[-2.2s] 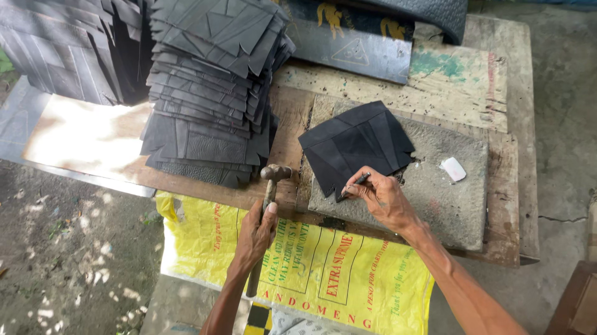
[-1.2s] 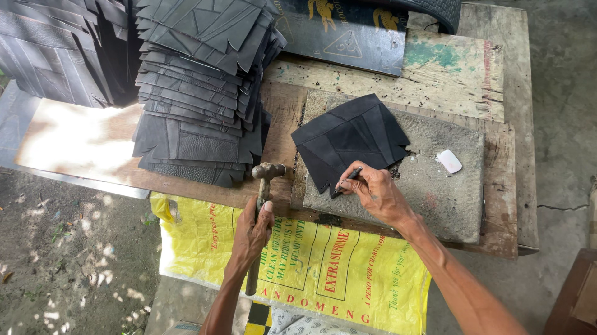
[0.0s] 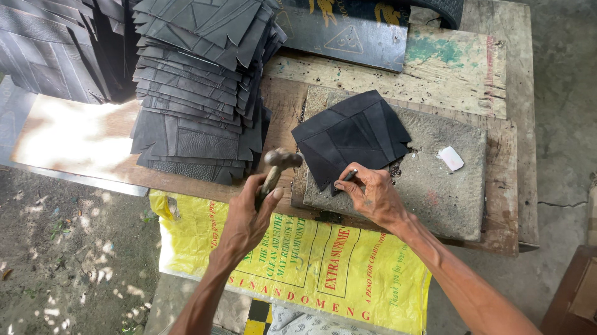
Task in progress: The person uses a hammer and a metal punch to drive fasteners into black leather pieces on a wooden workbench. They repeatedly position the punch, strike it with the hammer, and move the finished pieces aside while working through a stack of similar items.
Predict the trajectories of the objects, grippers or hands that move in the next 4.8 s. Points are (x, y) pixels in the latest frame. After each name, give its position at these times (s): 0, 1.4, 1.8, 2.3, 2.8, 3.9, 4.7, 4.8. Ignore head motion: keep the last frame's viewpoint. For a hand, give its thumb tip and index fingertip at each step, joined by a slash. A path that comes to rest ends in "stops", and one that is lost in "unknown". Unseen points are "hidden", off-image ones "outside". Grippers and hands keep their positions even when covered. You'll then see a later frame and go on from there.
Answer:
ball-peen hammer with wooden handle: (264, 195) (286, 180) (283, 179) (317, 158) (284, 177) (290, 176) stops
left hand: (277, 192)/(271, 189) (327, 177)/(304, 179) (321, 175)/(299, 177) (335, 167)/(326, 151) (320, 172)/(303, 174) (324, 172)/(305, 174) stops
right hand: (338, 185)/(342, 185) (346, 174)/(344, 172) (346, 175)/(346, 172) (340, 179)/(345, 164) (345, 172)/(345, 173) (347, 173)/(349, 173) (348, 178)/(347, 177) (347, 178)/(345, 177)

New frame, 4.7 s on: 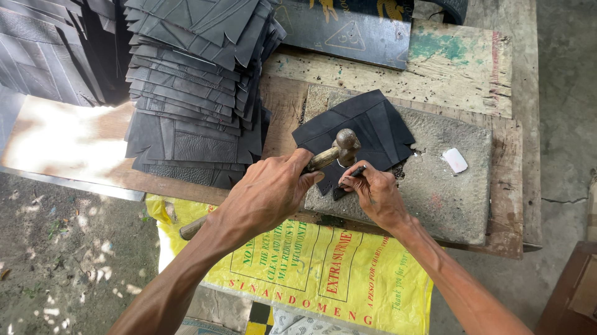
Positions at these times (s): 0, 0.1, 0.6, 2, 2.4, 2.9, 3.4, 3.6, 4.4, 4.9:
ball-peen hammer with wooden handle: (283, 179) (285, 179) (289, 190) (293, 190) (290, 157) (280, 163) (287, 142) (273, 138) (281, 146) (276, 161)
slim metal punch: (351, 177) (352, 178) hidden hidden (390, 171) (479, 166) (485, 171) (453, 174) (369, 165) (357, 175)
black patchwork leather piece: (354, 136) (354, 136) (354, 136) (354, 136) (354, 136) (355, 143) (348, 146) (339, 152) (329, 129) (326, 135)
left hand: (321, 175)/(301, 176) (324, 175)/(303, 175) (332, 186)/(310, 182) (325, 185)/(309, 187) (304, 165)/(288, 164) (311, 164)/(290, 158) (299, 156)/(286, 143) (289, 148)/(282, 131) (304, 153)/(287, 152) (300, 163)/(285, 154)
right hand: (347, 179)/(346, 178) (346, 179)/(344, 178) (340, 183)/(340, 174) (342, 176)/(346, 177) (388, 171)/(384, 173) (478, 163)/(477, 161) (486, 166)/(486, 165) (454, 173)/(454, 171) (367, 168)/(364, 168) (354, 176)/(351, 176)

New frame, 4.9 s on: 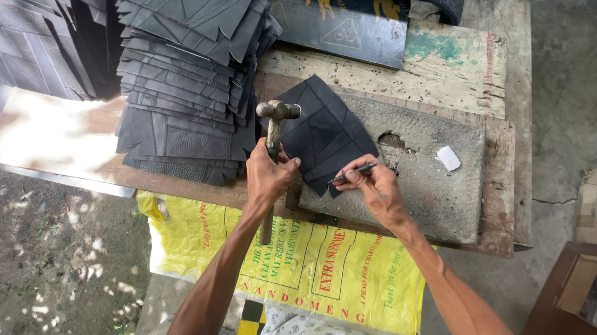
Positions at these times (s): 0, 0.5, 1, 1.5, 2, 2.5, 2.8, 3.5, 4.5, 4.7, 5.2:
ball-peen hammer with wooden handle: (271, 158) (294, 170) (265, 163) (265, 179) (283, 179) (272, 199) (271, 192) (276, 188) (272, 188) (272, 188) (314, 168)
slim metal punch: (353, 173) (348, 183) (340, 184) (339, 186) (337, 184) (339, 183) (340, 182) (337, 183) (345, 176) stops
left hand: (295, 160)/(281, 152) (304, 169)/(295, 168) (289, 158)/(275, 161) (300, 172)/(284, 172) (321, 178)/(304, 169) (313, 194)/(292, 198) (314, 186)/(292, 189) (318, 186)/(298, 187) (310, 184)/(290, 186) (312, 184)/(292, 186) (332, 173)/(329, 163)
right hand: (349, 174)/(346, 174) (343, 182)/(342, 182) (338, 184)/(334, 186) (338, 186)/(333, 186) (331, 188)/(333, 185) (333, 187)/(336, 183) (343, 179)/(335, 165) (335, 185)/(333, 185) (343, 175)/(339, 173) (343, 177)/(335, 170) (336, 181)/(336, 177)

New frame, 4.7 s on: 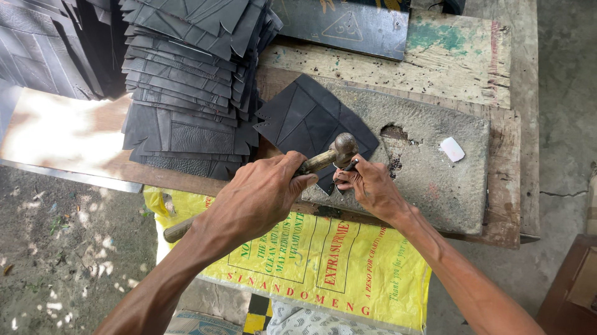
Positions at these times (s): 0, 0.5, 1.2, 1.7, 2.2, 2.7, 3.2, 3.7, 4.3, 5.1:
ball-peen hammer with wooden handle: (272, 183) (314, 163) (277, 180) (290, 169) (279, 186) (280, 158) (286, 139) (276, 134) (279, 159) (290, 160)
slim metal punch: (347, 170) (347, 168) (348, 165) (343, 171) (353, 164) (374, 173) (371, 186) (348, 169) (345, 171) (343, 171)
black patchwork leather piece: (315, 130) (315, 130) (315, 130) (315, 130) (315, 130) (322, 127) (327, 125) (330, 121) stops
left hand: (313, 179)/(292, 181) (332, 168)/(330, 158) (315, 177)/(296, 183) (324, 170)/(305, 167) (302, 182)/(290, 189) (303, 156)/(288, 145) (302, 149)/(291, 138) (299, 124)/(281, 133) (313, 154)/(294, 154) (328, 160)/(306, 156)
right hand: (345, 171)/(338, 164) (338, 176)/(339, 171) (343, 167)/(338, 167) (337, 171)/(336, 172) (345, 166)/(345, 169) (369, 169)/(363, 174) (364, 186)/(358, 187) (345, 170)/(342, 172) (342, 171)/(338, 173) (337, 175)/(337, 173)

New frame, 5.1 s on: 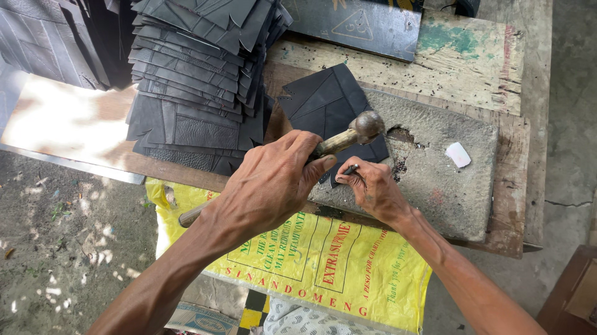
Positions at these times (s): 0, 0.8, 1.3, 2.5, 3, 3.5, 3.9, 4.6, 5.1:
ball-peen hammer with wooden handle: (294, 161) (286, 172) (285, 169) (293, 159) (342, 117) (301, 153) (300, 153) (287, 177) (268, 181)
slim metal punch: (347, 173) (354, 166) (352, 167) (357, 165) (359, 164) (362, 163) (361, 163) (366, 160) (422, 148)
black patchwork leather piece: (334, 124) (334, 124) (334, 124) (334, 124) (334, 124) (334, 124) (334, 124) (334, 124) (366, 125)
left hand: (333, 163)/(310, 158) (324, 171)/(298, 178) (322, 171)/(300, 175) (326, 167)/(302, 171) (349, 162)/(341, 146) (326, 163)/(301, 170) (328, 162)/(302, 167) (309, 184)/(294, 185) (288, 186)/(283, 170)
right hand: (341, 176)/(341, 175) (351, 166)/(347, 165) (348, 168)/(342, 164) (351, 165)/(350, 167) (351, 170)/(351, 165) (354, 164)/(353, 166) (354, 165)/(352, 164) (365, 154)/(362, 159) (380, 166)/(416, 137)

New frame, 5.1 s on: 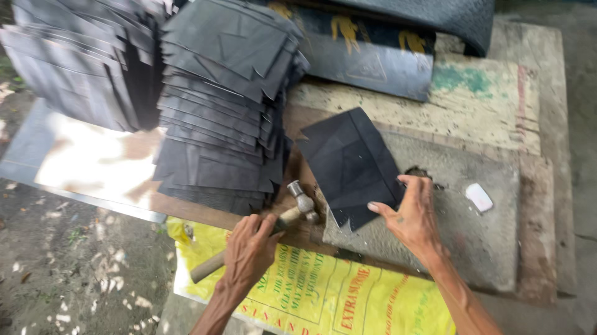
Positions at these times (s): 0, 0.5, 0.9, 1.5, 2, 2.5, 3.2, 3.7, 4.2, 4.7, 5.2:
ball-peen hammer with wooden handle: (257, 238) (297, 237) (297, 237) (297, 237) (297, 237) (297, 237) (297, 237) (297, 237) (297, 237) (297, 237) (241, 260)
slim metal punch: (410, 184) (496, 214) (519, 178) (512, 150) (470, 184) (461, 181) (501, 196) (514, 199) (401, 218) (378, 215) (352, 220)
black patchwork leather piece: (353, 167) (441, 184) (496, 132) (490, 102) (500, 103) stops
black leather piece with zipper: (231, 39) (231, 39) (211, 47) (210, 32) (334, 87) (384, 181) (336, 194) (337, 193) (347, 179) stops
left hand: (282, 232)/(275, 216) (300, 102)/(286, 83) (221, 80)/(221, 76) (234, 74)/(231, 61) (342, 155)/(336, 107) (341, 160)/(322, 147) (301, 204)/(292, 185) (302, 215)/(292, 185) (324, 212)/(304, 181) (322, 212)/(304, 181) (283, 225)/(270, 191)
right hand: (371, 205)/(404, 173) (482, 209)/(486, 209) (521, 154)/(527, 161) (497, 154)/(511, 142) (488, 167)/(458, 171) (444, 186)/(451, 170) (486, 192)/(499, 188) (498, 197)/(513, 193) (399, 218)/(397, 212) (375, 217)/(373, 213) (349, 222)/(348, 224)

